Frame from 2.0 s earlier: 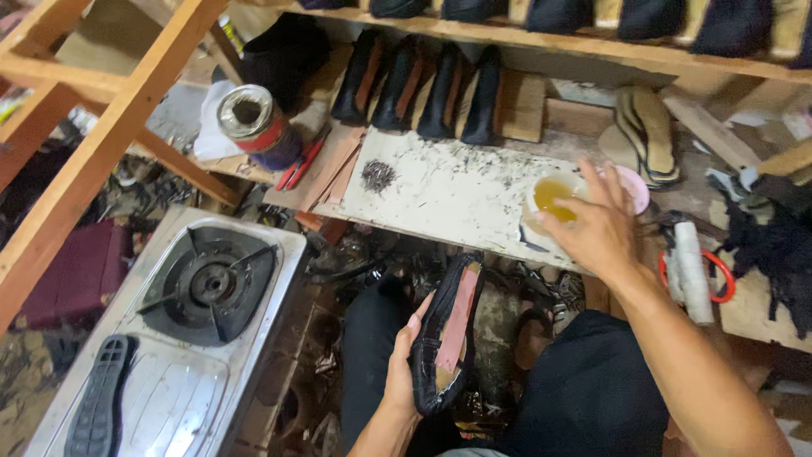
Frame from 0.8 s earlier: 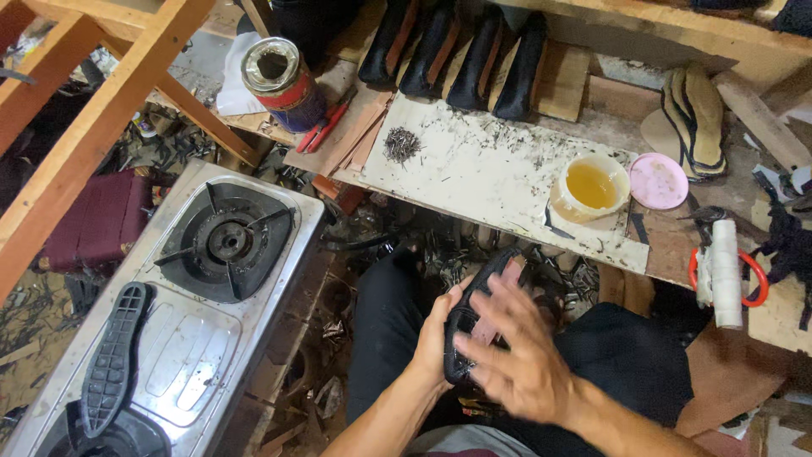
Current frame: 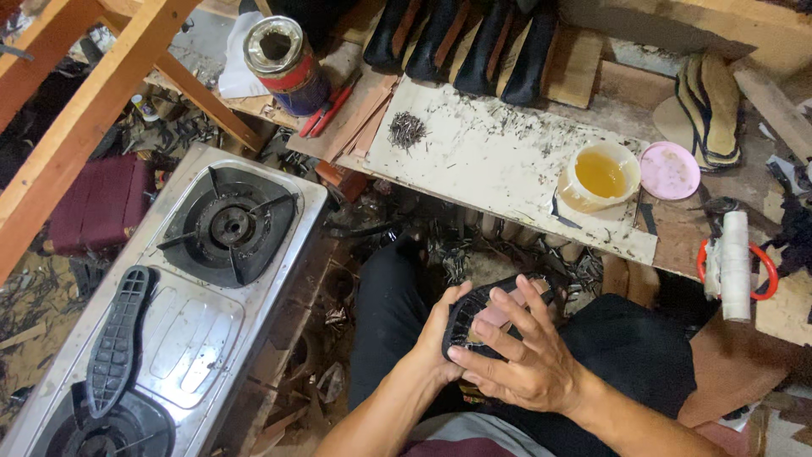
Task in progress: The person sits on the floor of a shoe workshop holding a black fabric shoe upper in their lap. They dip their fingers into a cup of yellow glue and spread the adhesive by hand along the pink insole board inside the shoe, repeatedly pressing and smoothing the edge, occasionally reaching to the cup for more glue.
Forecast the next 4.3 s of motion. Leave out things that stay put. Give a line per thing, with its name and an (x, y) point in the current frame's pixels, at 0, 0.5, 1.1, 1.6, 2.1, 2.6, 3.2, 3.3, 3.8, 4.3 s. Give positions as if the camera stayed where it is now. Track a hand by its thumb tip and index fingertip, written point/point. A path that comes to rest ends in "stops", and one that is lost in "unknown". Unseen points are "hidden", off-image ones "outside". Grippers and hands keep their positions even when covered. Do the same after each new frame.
black shoe upper with pink insole strip: (492, 320) (488, 306) (497, 312) (501, 319) (497, 318) (458, 326) (455, 295) (451, 305) (433, 315) (476, 325)
left hand: (457, 285)/(486, 289) (462, 285)/(485, 259) (465, 309)/(483, 265) (458, 336)/(487, 276) (464, 329)/(485, 275) (413, 282)/(479, 281) (438, 302)/(446, 278) (418, 290)/(435, 272) (406, 288)/(430, 266) (452, 302)/(481, 271)
right hand: (471, 376)/(457, 357) (480, 382)/(467, 359) (492, 367)/(481, 341) (518, 332)/(508, 308) (494, 358)/(489, 333) (523, 343)/(517, 277) (485, 365)/(507, 266) (495, 351)/(502, 268) (584, 190)/(602, 177) (530, 277)/(514, 243)

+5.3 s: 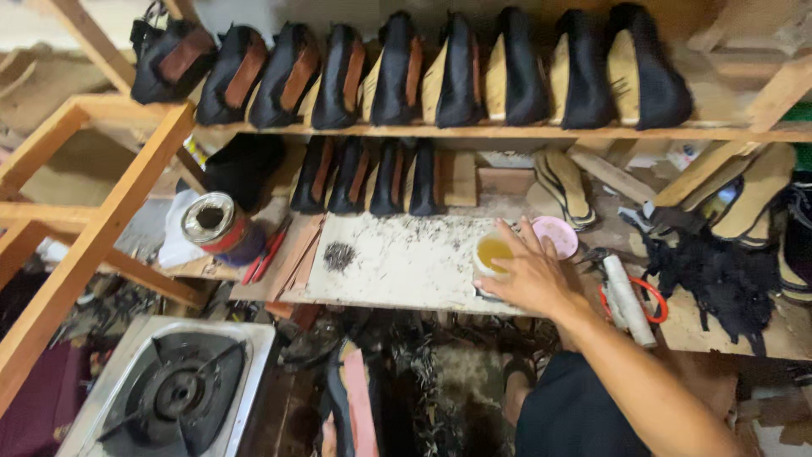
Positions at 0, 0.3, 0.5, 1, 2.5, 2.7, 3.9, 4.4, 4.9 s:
black shoe upper with pink insole strip: (354, 409) (387, 406) (428, 398) (421, 392) (432, 373) (440, 372) (449, 387) (452, 394) (451, 396)
left hand: (332, 395)/(359, 377) (359, 392)/(386, 362) (388, 407)/(413, 369) (382, 399)/(409, 366) (407, 366)/(420, 332) (416, 365)/(423, 331) (429, 365)/(442, 344) (431, 369)/(449, 349) (425, 381)/(445, 355)
right hand: (480, 287)/(493, 261) (482, 305)/(478, 309) (476, 351)/(449, 338) (468, 311)/(469, 295) (459, 431)/(440, 406) (454, 438)/(436, 409) outside/(438, 438) outside/(440, 447) (466, 439)/(449, 418)

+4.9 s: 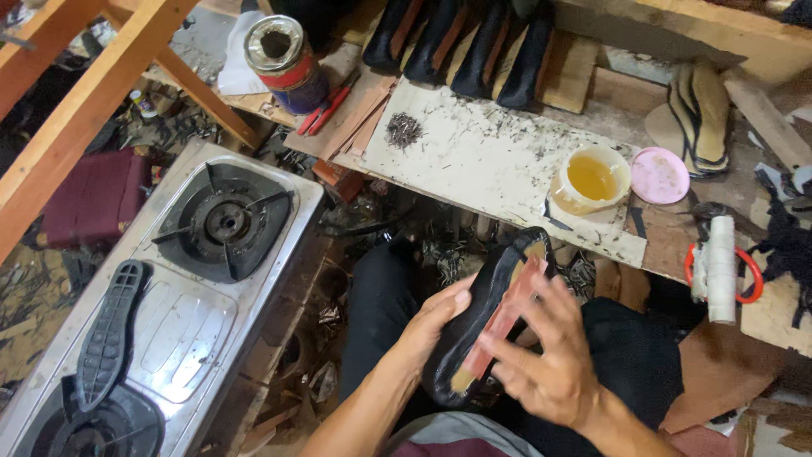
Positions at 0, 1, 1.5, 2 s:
black shoe upper with pink insole strip: (488, 317) (446, 283) (450, 278) (462, 285)
left hand: (467, 296)/(492, 276) (414, 270)/(451, 268) (417, 261)/(455, 256) (432, 264)/(458, 244)
right hand: (498, 364)/(486, 340) (531, 270)/(535, 243) (491, 337)/(501, 296) (485, 391)/(472, 340)

